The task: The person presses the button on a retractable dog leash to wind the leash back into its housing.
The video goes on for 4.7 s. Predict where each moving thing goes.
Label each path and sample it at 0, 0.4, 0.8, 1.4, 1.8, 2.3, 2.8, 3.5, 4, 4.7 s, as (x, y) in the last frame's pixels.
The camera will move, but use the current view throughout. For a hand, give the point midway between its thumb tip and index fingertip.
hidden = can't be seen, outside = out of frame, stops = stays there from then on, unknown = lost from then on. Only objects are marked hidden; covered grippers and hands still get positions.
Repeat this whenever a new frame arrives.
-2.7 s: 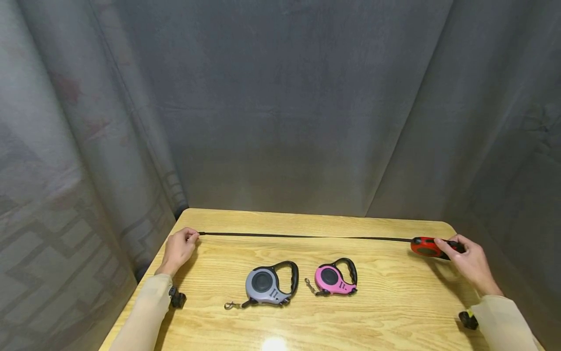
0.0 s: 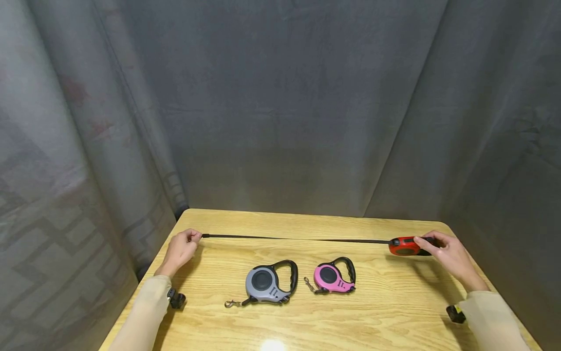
red retractable dog leash: (413, 246) (407, 246) (406, 246) (403, 245) (403, 245) (399, 247) (398, 247) (396, 248) (394, 245) (392, 245)
left hand: (199, 238) (203, 238) (204, 238) (206, 240) (208, 242) (208, 242) (209, 242) (211, 242) stops
right hand: (423, 243) (417, 243) (416, 243) (413, 243) (412, 243) (409, 243) (408, 244) (406, 244) stops

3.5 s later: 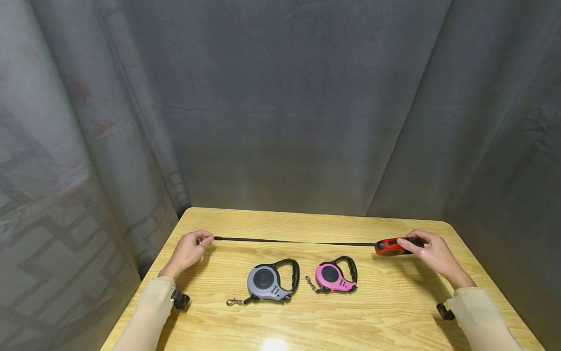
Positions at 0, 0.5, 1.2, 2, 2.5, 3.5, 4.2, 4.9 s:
red retractable dog leash: (398, 247) (396, 245) (394, 244) (392, 244) (390, 243) (388, 244) (385, 244) (381, 244)
right hand: (407, 244) (405, 242) (403, 242) (401, 243) (400, 242) (398, 243) (393, 243) (390, 242)

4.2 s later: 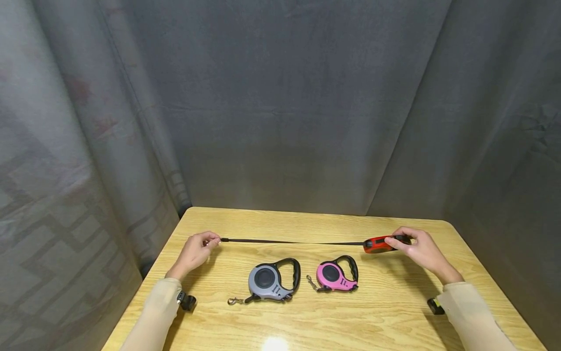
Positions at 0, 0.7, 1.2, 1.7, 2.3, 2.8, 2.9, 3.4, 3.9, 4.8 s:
red retractable dog leash: (386, 244) (382, 243) (380, 242) (377, 240) (372, 240) (369, 239) (368, 239) (365, 239) (361, 240) (351, 242)
left hand: (220, 242) (221, 242) (224, 242) (225, 242) (227, 242) (228, 242) (229, 242) (231, 242) (233, 242) (238, 243)
right hand: (394, 242) (391, 242) (389, 241) (386, 239) (382, 239) (377, 239) (376, 239) (372, 238) (369, 239) (358, 242)

